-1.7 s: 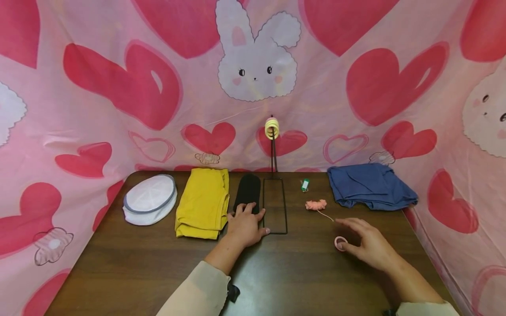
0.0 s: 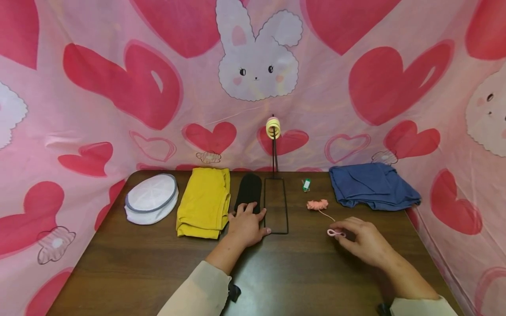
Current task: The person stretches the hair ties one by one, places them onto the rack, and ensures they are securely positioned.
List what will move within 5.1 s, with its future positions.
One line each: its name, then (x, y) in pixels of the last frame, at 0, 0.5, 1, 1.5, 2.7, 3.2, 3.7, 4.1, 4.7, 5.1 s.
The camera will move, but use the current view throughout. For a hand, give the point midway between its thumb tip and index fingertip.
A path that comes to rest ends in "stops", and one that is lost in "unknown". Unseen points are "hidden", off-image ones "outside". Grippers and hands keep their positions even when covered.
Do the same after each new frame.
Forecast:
pink hair tie: (336, 233) (324, 223) (309, 211) (297, 202) (283, 173) (281, 165) (278, 150) (276, 138) (273, 133) (273, 133)
right hand: (336, 234) (324, 225) (310, 214) (297, 205) (283, 177) (281, 169) (281, 152) (278, 141) (280, 136) (288, 162)

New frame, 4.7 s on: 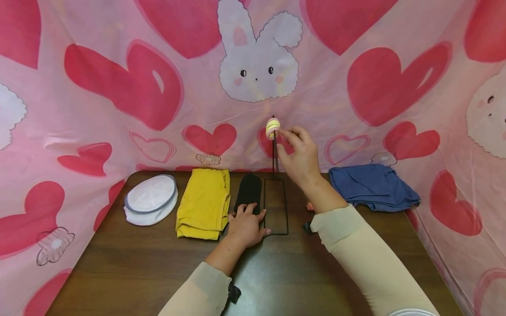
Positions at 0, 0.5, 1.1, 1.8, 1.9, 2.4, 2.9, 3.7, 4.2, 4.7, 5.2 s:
yellow hair tie: hidden (376, 243) (376, 243) (376, 243) (376, 243) (376, 243) (374, 242) (355, 238) (321, 212) (298, 185) (286, 171)
left hand: (269, 222) (269, 222) (258, 218) (243, 223) (244, 223) (260, 223) (266, 221) stops
right hand: (280, 137) (288, 163) (318, 198) (342, 225) (347, 229) (368, 239) (373, 240) (357, 238) (322, 214) (299, 189) (288, 176)

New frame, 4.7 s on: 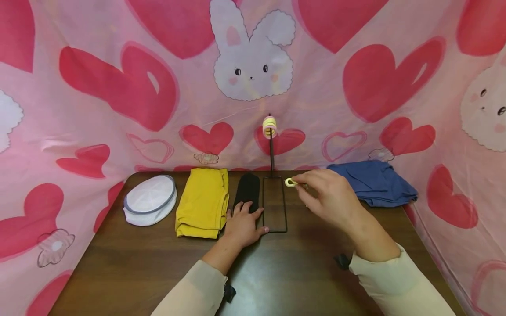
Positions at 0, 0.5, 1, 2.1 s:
yellow hair tie: (292, 183) (279, 169) (276, 169) (272, 162)
right hand: (296, 186) (284, 174) (281, 172) (278, 165)

